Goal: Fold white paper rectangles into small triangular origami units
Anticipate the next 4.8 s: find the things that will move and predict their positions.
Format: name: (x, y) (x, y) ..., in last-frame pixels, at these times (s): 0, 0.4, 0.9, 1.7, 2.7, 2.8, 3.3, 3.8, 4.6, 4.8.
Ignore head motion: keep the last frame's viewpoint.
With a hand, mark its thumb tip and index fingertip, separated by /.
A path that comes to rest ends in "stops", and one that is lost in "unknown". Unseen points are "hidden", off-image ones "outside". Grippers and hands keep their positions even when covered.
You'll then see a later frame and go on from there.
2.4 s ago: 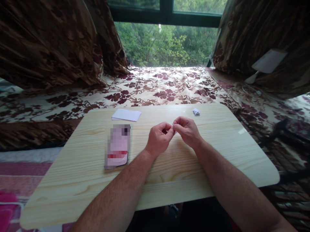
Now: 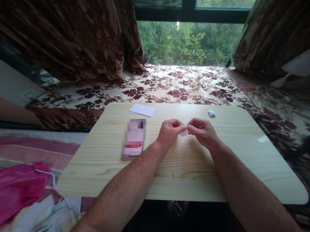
small folded white paper origami unit: (184, 131) (184, 129) (184, 131) (184, 131) (185, 121) (184, 121) (185, 123) (183, 120) (185, 124) (186, 125)
left hand: (187, 127)/(184, 129) (185, 123)/(182, 126) (189, 125)/(187, 128) (190, 125)/(186, 128) (189, 124)/(185, 119) (188, 125)/(183, 119) (185, 122)/(182, 114) (178, 119)/(177, 113) (185, 121)/(182, 123) (185, 122)/(183, 124)
right hand: (187, 127)/(188, 129) (187, 125)/(188, 127) (186, 127)/(189, 130) (187, 128)/(189, 131) (189, 120)/(191, 124) (188, 121)/(190, 125) (189, 120)/(190, 122) (189, 121)/(188, 120) (188, 120)/(188, 122) (188, 121)/(189, 124)

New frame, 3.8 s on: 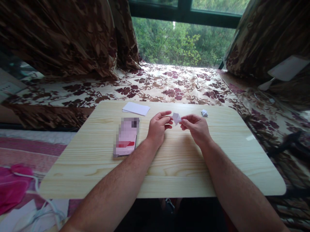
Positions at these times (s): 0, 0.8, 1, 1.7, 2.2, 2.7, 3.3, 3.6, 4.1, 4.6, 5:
small folded white paper origami unit: (176, 119) (179, 123) (180, 123) (177, 117) (192, 112) (199, 113) (201, 110) stops
left hand: (172, 118)/(171, 112) (178, 120)/(176, 122) (179, 121)/(177, 123) (176, 118)/(173, 119) (176, 119)/(173, 114) (175, 120)/(174, 118) stops
right hand: (182, 120)/(181, 119) (181, 119)/(181, 121) (181, 120)/(182, 123) (179, 123)/(180, 125) (193, 116)/(193, 119) (197, 120)/(197, 118) (187, 122)/(194, 120) (186, 122)/(195, 115) (186, 121)/(194, 118) (187, 121)/(194, 117) (188, 121)/(196, 115)

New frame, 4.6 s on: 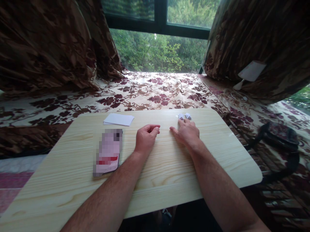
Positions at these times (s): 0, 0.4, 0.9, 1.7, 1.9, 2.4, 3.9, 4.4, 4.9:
left hand: (159, 128)/(160, 127) (159, 128)/(160, 127) (159, 128)/(160, 127) (159, 128)/(160, 127) (159, 128)/(160, 127) (159, 128)/(160, 127) (121, 116)/(123, 113) (122, 123)/(123, 113) (122, 121)/(125, 115)
right hand: (171, 127)/(179, 122) (172, 127)/(180, 120) (172, 126)/(182, 119) (174, 124)/(183, 117) (174, 123)/(183, 116) (175, 122)/(183, 115) (170, 128)/(169, 129) stops

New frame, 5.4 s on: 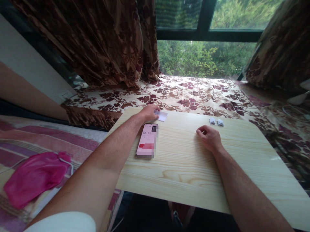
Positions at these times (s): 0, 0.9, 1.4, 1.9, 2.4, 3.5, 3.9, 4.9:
white rectangular paper sheet: (161, 115) (161, 113) (196, 126) (203, 140) (200, 143) (201, 139) stops
left hand: (158, 117)/(160, 112) (160, 111)/(159, 112) (188, 122)/(184, 121) (192, 125)/(190, 127) (192, 127)/(190, 129) (186, 129)/(182, 119) (179, 127)/(178, 122) (180, 128)/(179, 122)
right hand: (198, 130)/(198, 132) (199, 131)/(198, 132) (205, 124)/(202, 130) (201, 129)/(204, 133) (198, 130)/(201, 134) (201, 128)/(204, 132) stops

